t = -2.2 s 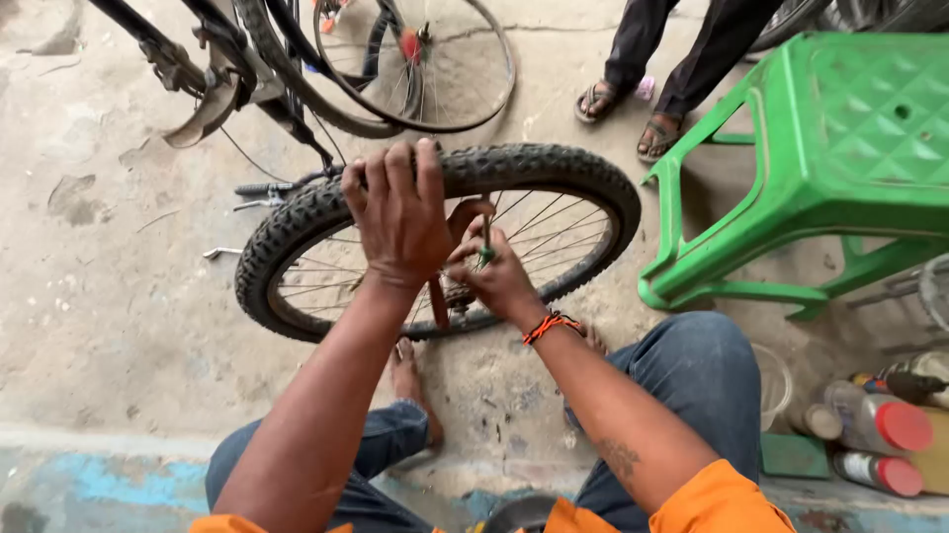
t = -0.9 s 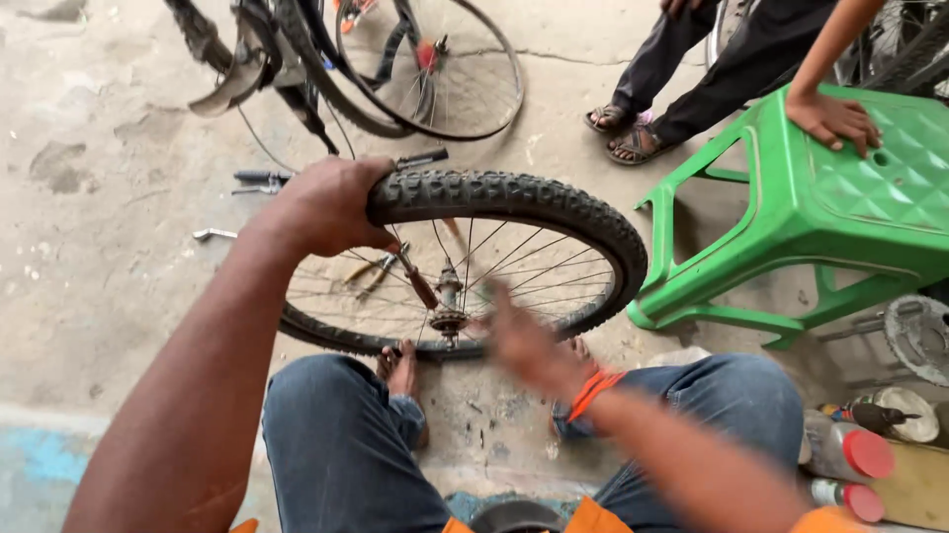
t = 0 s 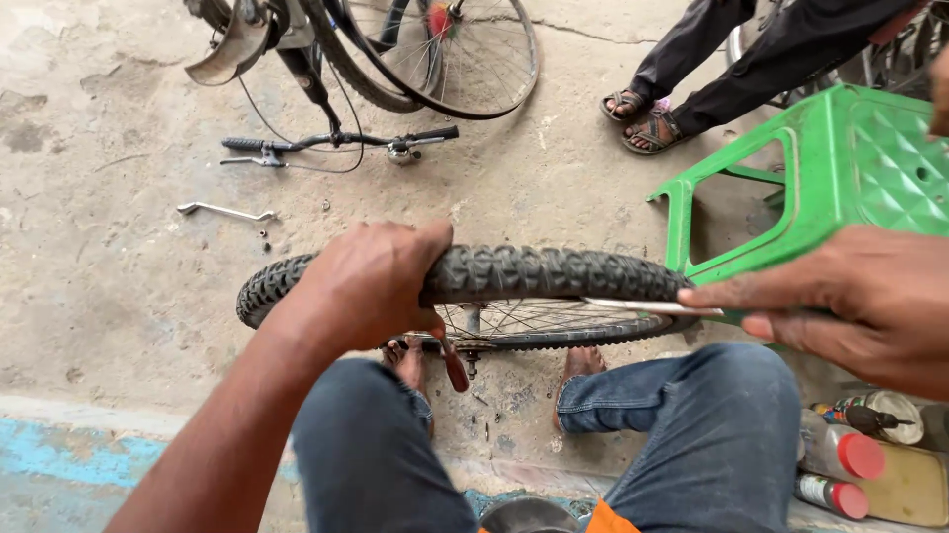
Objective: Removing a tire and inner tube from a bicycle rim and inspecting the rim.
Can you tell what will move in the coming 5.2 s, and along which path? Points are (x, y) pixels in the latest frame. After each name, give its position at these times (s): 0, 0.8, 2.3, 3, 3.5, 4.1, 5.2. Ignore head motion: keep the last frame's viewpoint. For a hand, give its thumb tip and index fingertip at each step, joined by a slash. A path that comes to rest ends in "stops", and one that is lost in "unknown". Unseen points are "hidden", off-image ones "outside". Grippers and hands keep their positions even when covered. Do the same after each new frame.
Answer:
bicycle wheel with knobby black tire: (469, 296) (462, 302) (511, 271) (473, 332) (467, 323) (461, 286) (484, 298)
green-handled flat screwdriver: (697, 309) (687, 323) (594, 267) (657, 364) (654, 348) (687, 330) (669, 318)
brown-handled screwdriver: (451, 361) (472, 356) (480, 262) (423, 364) (433, 336) (444, 305) hidden
left hand: (438, 330)/(424, 273) (467, 301)/(465, 290) (459, 237)/(439, 192) (500, 338)/(465, 290) (566, 342)/(488, 318) (583, 299)/(563, 278) (604, 321)/(513, 291)
right hand: (751, 335)/(695, 309) (716, 358)/(679, 325) (598, 308)/(592, 263) (677, 396)/(645, 354) (695, 380)/(666, 347) (721, 369)/(697, 324) (704, 352)/(677, 326)

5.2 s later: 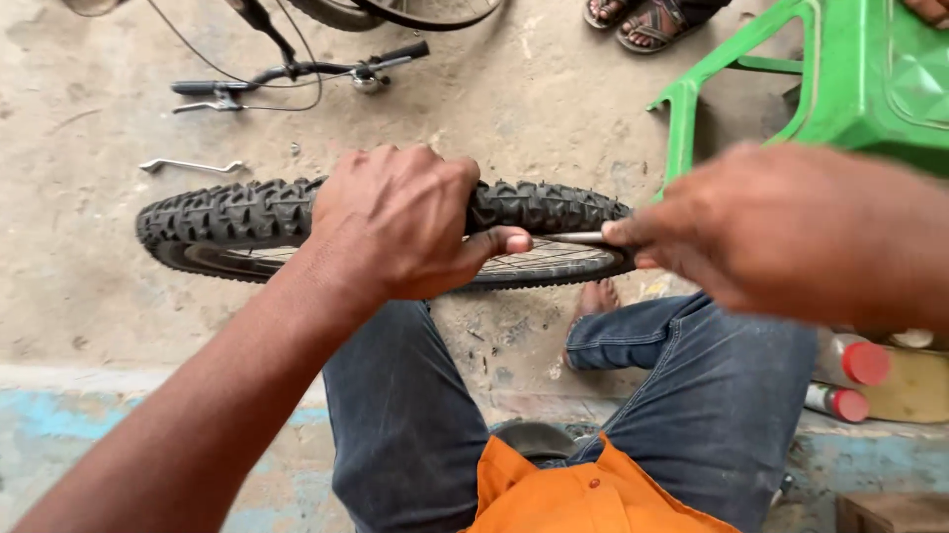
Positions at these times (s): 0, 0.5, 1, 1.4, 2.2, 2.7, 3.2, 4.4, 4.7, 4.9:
bicycle wheel with knobby black tire: (393, 237) (328, 216) (375, 224) (357, 189) (340, 247) (332, 252) (324, 256) (347, 241) (362, 213) (388, 233)
green-handled flat screwdriver: (611, 237) (618, 219) (617, 206) (505, 169) (648, 475) (578, 389) (531, 332) (559, 225) (512, 211) (484, 217)
brown-handled screwdriver: hidden (317, 239) (371, 238) (313, 183) hidden hidden hidden (315, 250) (313, 201) (311, 218)
left hand: (532, 249)/(432, 225) (532, 222)/(456, 213) (507, 176)/(498, 179) (408, 83)/(408, 80) (389, 227)/(352, 195) (386, 226)/(354, 191) (395, 258)/(355, 198) (457, 195)/(453, 198) (437, 108)/(423, 125) (426, 142)/(426, 134)
right hand: (648, 271)/(622, 245) (640, 259)/(621, 219) (655, 224)/(646, 204) (523, 214)/(510, 157) (593, 438)/(634, 431) (597, 484)/(628, 488) (580, 385)/(545, 328) (576, 254)/(569, 226) (501, 228)/(495, 176) (482, 232)/(491, 198)

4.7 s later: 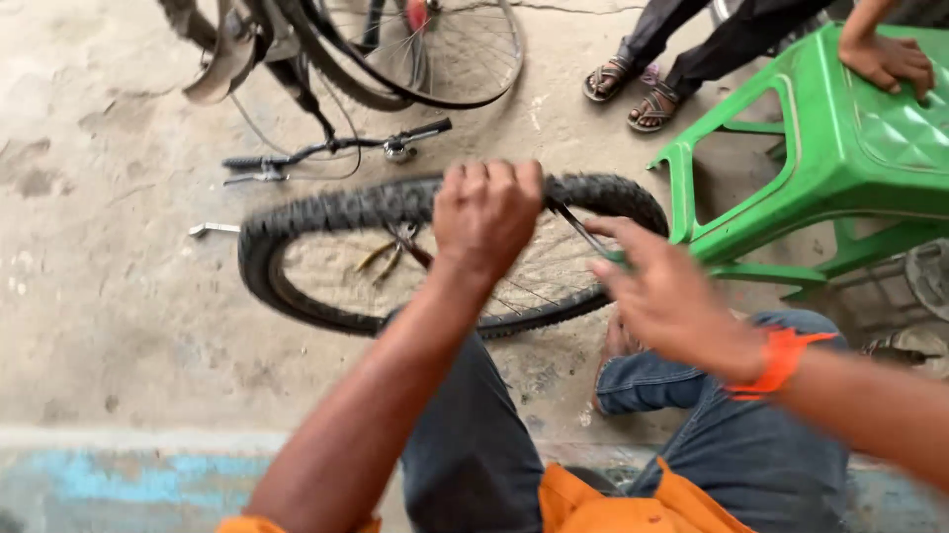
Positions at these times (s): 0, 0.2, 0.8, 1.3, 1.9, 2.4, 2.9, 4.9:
bicycle wheel with knobby black tire: (452, 256) (482, 271) (495, 304) (478, 277) (467, 278) (481, 269) (510, 272) (578, 278)
green-handled flat screwdriver: (601, 247) (543, 263) (736, 309) (679, 304) (673, 281) (683, 258) (655, 282) hidden
brown-handled screwdriver: (411, 246) (413, 260) (422, 311) (421, 295) (427, 289) (435, 282) (452, 270) hidden
left hand: (523, 167)/(508, 181) (519, 194)/(518, 187) (630, 320)/(568, 256) (627, 265)/(565, 264) (578, 224)/(570, 232) (579, 224)/(574, 228) (584, 206)/(575, 206) (641, 256)/(581, 228)
right hand: (590, 262)/(585, 218) (542, 276)/(550, 246) (731, 326)/(719, 294) (731, 347)/(681, 302) (705, 316)/(661, 270) (700, 277)/(672, 252) (653, 280)/(645, 274) unknown

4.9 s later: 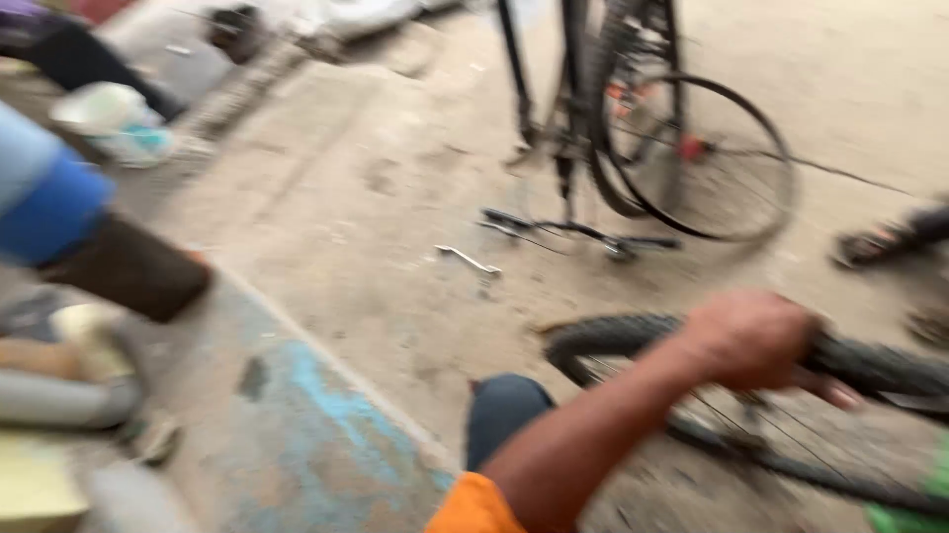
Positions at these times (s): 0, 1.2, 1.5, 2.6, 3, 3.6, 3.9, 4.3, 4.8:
bicycle wheel with knobby black tire: (756, 407) (788, 375) (802, 370) (705, 336) (720, 347) (685, 357) (676, 337) (691, 322) (681, 317)
green-handled flat screwdriver: hidden outside (896, 422) (861, 397) outside outside (739, 424) outside (915, 417)
left hand: (845, 416)/(779, 361) (877, 390)/(813, 317) (833, 299)/(832, 286) (766, 335)/(732, 278) (769, 330)/(745, 261) (798, 399)/(723, 348) (768, 280)/(752, 278) (822, 351)/(757, 272) (816, 356)/(744, 302)

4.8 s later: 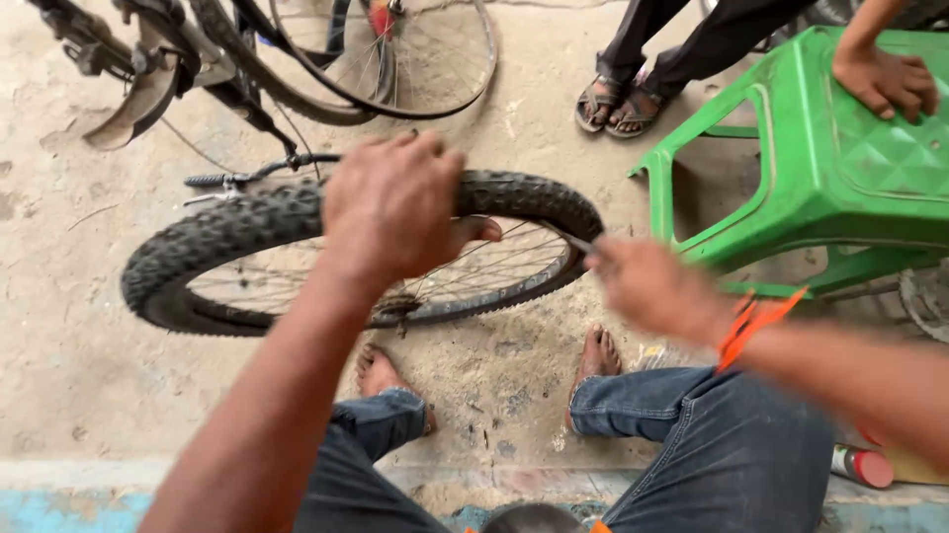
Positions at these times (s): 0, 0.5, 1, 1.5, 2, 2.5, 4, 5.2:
bicycle wheel with knobby black tire: (366, 255) (349, 247) (538, 257) (485, 266) (492, 265) (479, 246) (381, 268) (347, 263)
green-handled flat screwdriver: (593, 250) (473, 276) (524, 334) (615, 439) (656, 286) (533, 344) (689, 372) (630, 280)
left hand: (494, 241)/(423, 211) (469, 191)/(456, 180) (498, 324)/(452, 167) (483, 259)/(417, 207) (510, 235)/(430, 216) (448, 244)/(380, 172) (456, 261)/(381, 149) (462, 242)/(393, 195)
right hand: (586, 262)/(596, 263) (481, 253)/(484, 252) (502, 285)/(496, 278) (637, 384)/(610, 354) (655, 210)/(624, 204) (573, 344)/(543, 296) (658, 319)/(642, 288) (631, 280)/(628, 269)

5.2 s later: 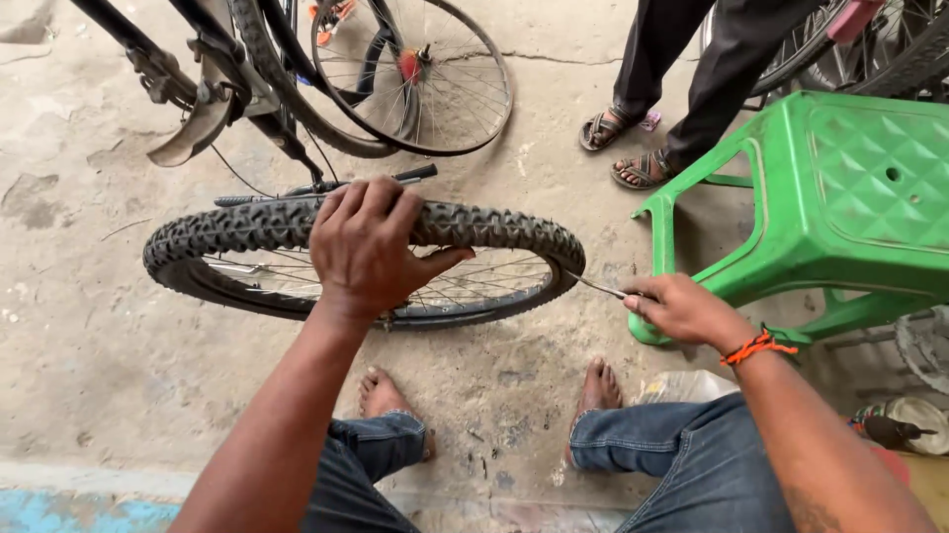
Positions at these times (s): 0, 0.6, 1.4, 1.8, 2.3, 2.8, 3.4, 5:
bicycle wheel with knobby black tire: (368, 266) (402, 278) (452, 301) (400, 280) (503, 270) (521, 248) (515, 249) hidden
green-handled flat screwdriver: (623, 295) (540, 320) (582, 393) (888, 233) stops
left hand: (471, 254)/(413, 208) (529, 284)/(490, 247) (452, 285)/(409, 237) (364, 228)/(317, 219) (535, 284)/(494, 228) (457, 353)/(432, 287) (456, 294)/(471, 302) unknown
right hand: (626, 305)/(624, 295) (534, 307)/(526, 319) (589, 396)/(588, 376) (853, 259)/(867, 237) (630, 197)/(586, 211) (476, 289)/(480, 269) (476, 349)/(476, 295) unknown

